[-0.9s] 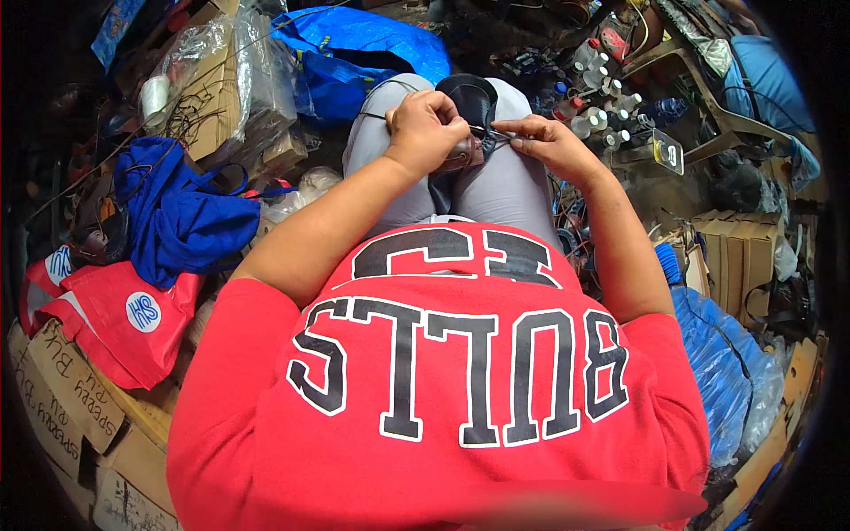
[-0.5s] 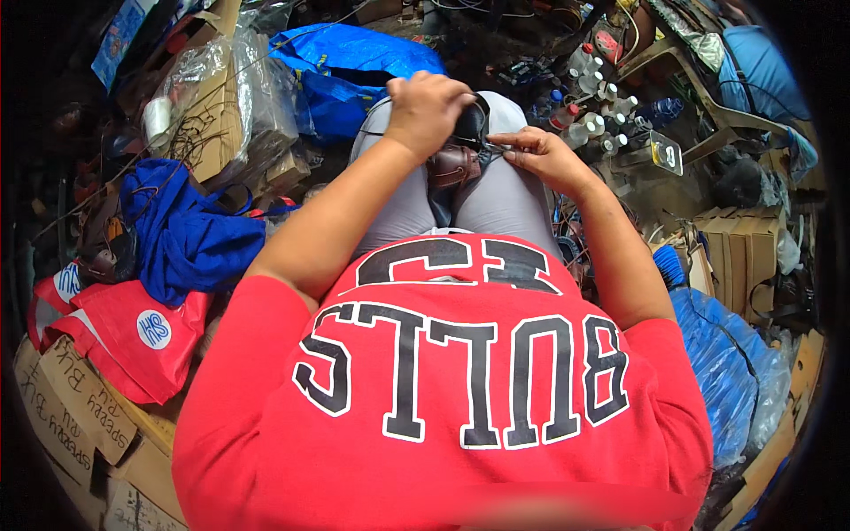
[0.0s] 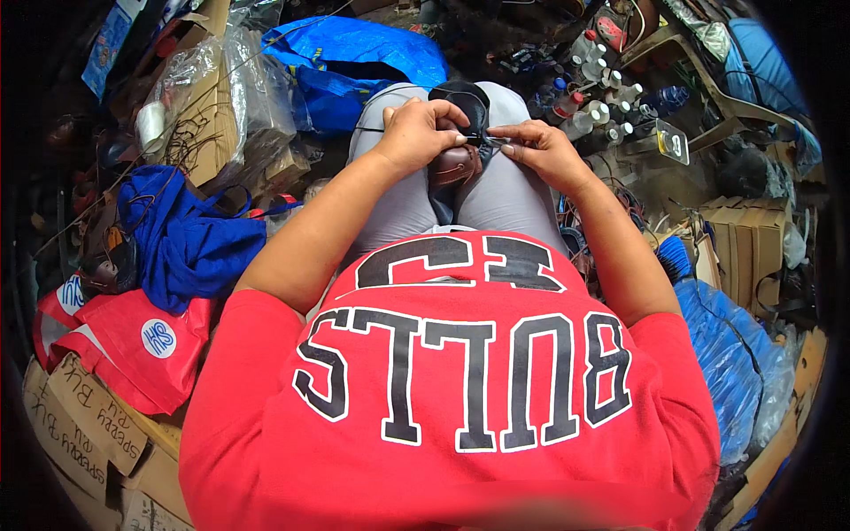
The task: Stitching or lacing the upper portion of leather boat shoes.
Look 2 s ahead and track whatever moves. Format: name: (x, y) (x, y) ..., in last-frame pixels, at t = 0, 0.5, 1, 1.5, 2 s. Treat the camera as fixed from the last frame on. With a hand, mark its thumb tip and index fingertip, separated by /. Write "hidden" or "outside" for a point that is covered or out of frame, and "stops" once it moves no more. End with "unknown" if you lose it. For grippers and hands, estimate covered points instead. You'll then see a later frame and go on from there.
black leather lace with needle: (477, 137) (484, 141) (491, 141) (523, 169) (527, 144)
right hand: (503, 152)/(491, 133) (496, 142)/(493, 135) (514, 146)/(515, 140) (566, 170)/(565, 169) (551, 109)/(555, 106)

